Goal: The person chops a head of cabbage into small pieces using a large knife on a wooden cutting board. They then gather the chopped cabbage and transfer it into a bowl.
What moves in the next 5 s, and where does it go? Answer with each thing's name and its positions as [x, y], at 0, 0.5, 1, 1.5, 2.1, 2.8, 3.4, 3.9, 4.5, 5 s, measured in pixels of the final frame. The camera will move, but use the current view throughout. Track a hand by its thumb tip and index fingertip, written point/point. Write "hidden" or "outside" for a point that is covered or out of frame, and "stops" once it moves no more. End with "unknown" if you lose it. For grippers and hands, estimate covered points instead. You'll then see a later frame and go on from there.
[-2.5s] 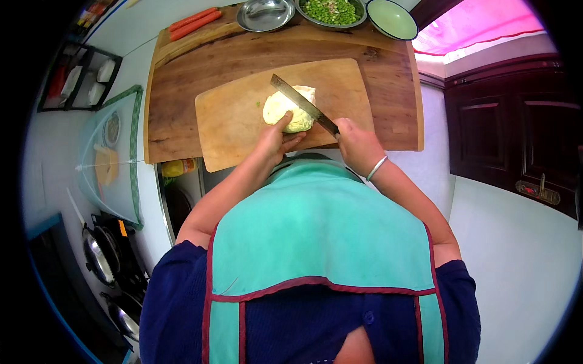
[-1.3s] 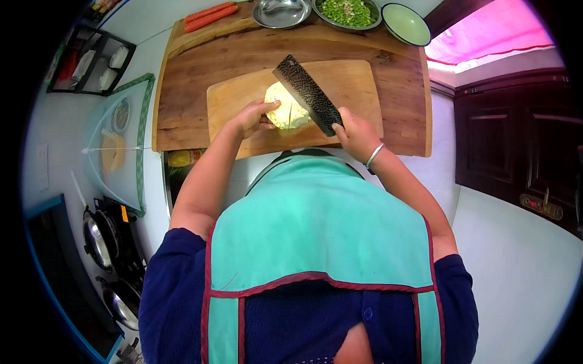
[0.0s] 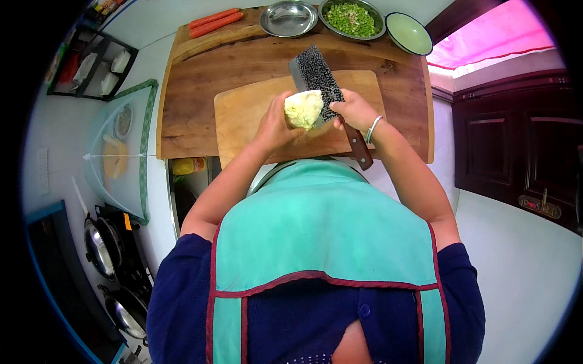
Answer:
pale green cabbage: [303, 108] [309, 112] [304, 111] [288, 113] [281, 103] [292, 111] [294, 117] [322, 182] [329, 256] [312, 214]
cleaver with wooden handle: [326, 96] [331, 96] [319, 90] [316, 87] [336, 95] [340, 98] stops
cabbage core wedge: hidden hidden hidden hidden hidden [325, 117] [324, 134] [355, 206] [354, 274] [361, 230]
left hand: [302, 129]/[290, 92] [304, 132]/[296, 99] [275, 101]/[280, 99] [270, 101]/[286, 101] [274, 104]/[273, 88] [274, 98]/[288, 91] [277, 102]/[292, 95] [297, 160]/[329, 153] [322, 236]/[340, 239] [300, 204]/[312, 203]
right hand: [329, 105]/[325, 102] [339, 106]/[333, 105] [335, 112]/[334, 109] [339, 115]/[337, 109] [338, 119]/[340, 104] [314, 118]/[312, 103] [316, 136]/[324, 115] [356, 208]/[344, 191] [355, 277]/[344, 269] [366, 227]/[358, 219]

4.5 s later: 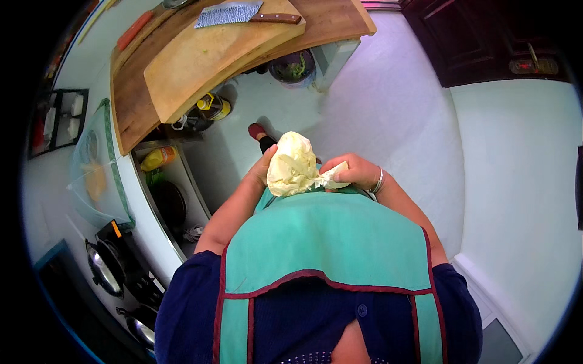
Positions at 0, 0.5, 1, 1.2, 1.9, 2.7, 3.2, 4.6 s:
pale green cabbage: [292, 165] [270, 137] [259, 107] [214, 83] [168, 68] [213, 23] [216, 23] [219, 22]
cleaver with wooden handle: [242, 14] [242, 14] [242, 14] [242, 14] [243, 16] [227, 4] [229, 4] [216, 2]
cabbage core wedge: [333, 177] [327, 128] hidden hidden hidden hidden hidden hidden
left hand: [272, 142]/[303, 144] [250, 129]/[267, 126] [242, 97]/[250, 98] [196, 78]/[205, 78] [157, 58]/[166, 61] [206, 32]/[201, 17] [196, 43]/[211, 18] [208, 30]/[219, 16]
right hand: [335, 178]/[320, 176] [329, 120]/[321, 120] [275, 99]/[275, 96] [249, 68]/[251, 58] [270, 33]/[265, 20] [256, 10]/[258, 7] [255, 12]/[256, 8] [250, 8]/[251, 8]

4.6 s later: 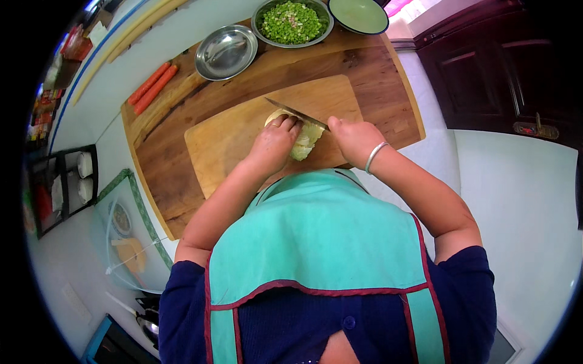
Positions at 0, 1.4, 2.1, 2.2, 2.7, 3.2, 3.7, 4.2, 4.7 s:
pale green cabbage: [299, 135] [297, 134] [297, 137] [298, 137] [297, 138] [298, 139] [296, 140] [296, 140] [289, 147]
cleaver with wooden handle: [303, 117] [301, 113] [296, 117] [294, 115] [294, 117] [290, 116] [289, 118] [287, 119] [287, 126]
left hand: [286, 141]/[297, 124] [285, 143]/[297, 125] [282, 144]/[298, 124] [283, 144]/[300, 124] [284, 143]/[298, 126] [283, 144]/[298, 127] [283, 148]/[295, 130] [282, 148]/[294, 131] [277, 160]/[287, 136]
right hand: [341, 133]/[339, 129] [334, 131]/[333, 124] [331, 137]/[330, 130] [327, 134]/[326, 127] [328, 136]/[326, 130] [324, 137]/[322, 129] [325, 140]/[322, 131] [321, 139]/[320, 133] [320, 142]/[320, 135]

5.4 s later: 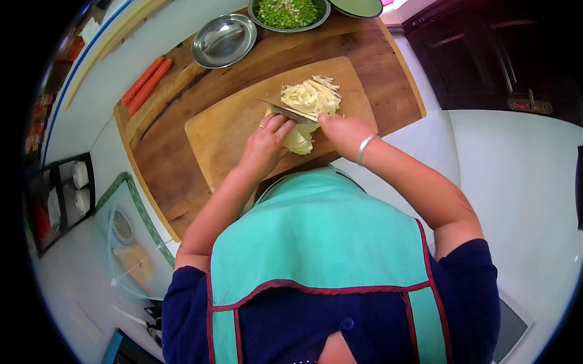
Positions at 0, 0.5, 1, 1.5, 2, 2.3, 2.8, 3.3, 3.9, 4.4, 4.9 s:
cleaver with wooden handle: [294, 114] [294, 112] [289, 115] [286, 117] [288, 118] [286, 115] [285, 118] [278, 112] [281, 117] stops
left hand: [282, 148]/[294, 122] [282, 147]/[291, 120] [282, 149]/[291, 121] [282, 151]/[290, 123] [283, 149]/[289, 124] [284, 150]/[290, 125] [282, 150]/[289, 125] [277, 154]/[281, 132] stops
right hand: [331, 128]/[329, 123] [333, 127]/[330, 121] [328, 128]/[326, 123] [327, 129]/[326, 125] [330, 129]/[328, 123] [322, 126]/[319, 120] [327, 132]/[325, 125] [311, 125]/[309, 118] [321, 132]/[319, 124] [316, 131]/[315, 125] [315, 133]/[313, 127]

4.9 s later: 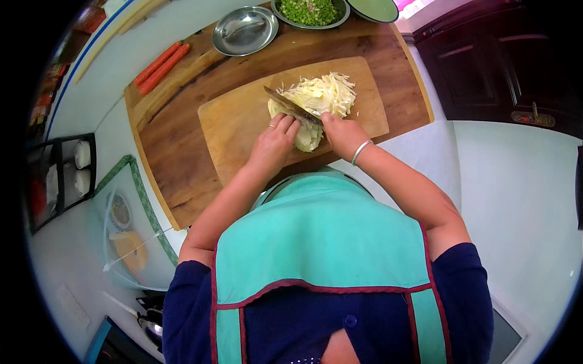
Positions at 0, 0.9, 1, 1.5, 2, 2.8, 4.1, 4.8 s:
pale green cabbage: [302, 129] [301, 135] [299, 136] [299, 136] [298, 137] [298, 143] stops
cleaver with wooden handle: [299, 109] [290, 116] [290, 115] [288, 117] [294, 117] [285, 126] [289, 132] [289, 134]
left hand: [289, 144]/[298, 121] [290, 145]/[298, 124] [289, 149]/[296, 129] [292, 151]/[296, 136] [292, 151]/[295, 135] [292, 152]/[291, 137] [287, 155]/[290, 143] [287, 154]/[291, 144]
right hand: [329, 127]/[327, 121] [322, 131]/[321, 126] [321, 130]/[320, 125] [326, 137]/[324, 130] [325, 137]/[323, 131] [323, 144]/[321, 138] [327, 147]/[326, 142] [332, 147]/[328, 140]

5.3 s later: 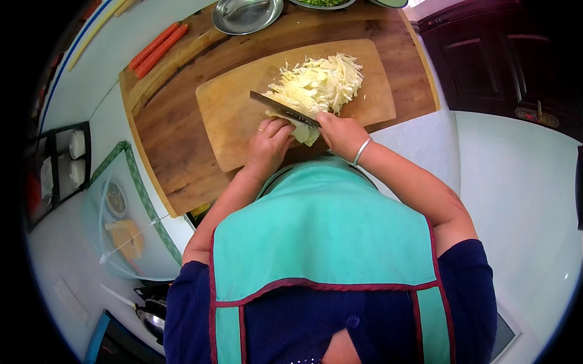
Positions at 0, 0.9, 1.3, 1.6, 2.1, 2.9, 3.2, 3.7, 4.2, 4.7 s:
pale green cabbage: [302, 130] [301, 133] [300, 132] [301, 134] [290, 132] [289, 130] [289, 129] [296, 114] [300, 122] [298, 124]
cleaver with wooden handle: [291, 112] [289, 115] [295, 118] [298, 121] [292, 114] [288, 121] [286, 117] [292, 100] [288, 115] [281, 118]
left hand: [290, 138]/[293, 127] [289, 138]/[292, 128] [289, 139]/[291, 130] [290, 138]/[291, 129] [275, 144]/[275, 135] [288, 144]/[289, 137] [293, 149]/[295, 140] [299, 130]/[305, 122] [288, 129]/[296, 121] [285, 128]/[294, 122]
right hand: [325, 128]/[325, 122] [322, 129]/[322, 124] [337, 134]/[334, 127] [340, 136]/[337, 130] [321, 132]/[324, 125] [328, 142]/[326, 136] [320, 136]/[319, 129] [322, 118]/[323, 111] [328, 132]/[325, 125] [322, 133]/[319, 127]

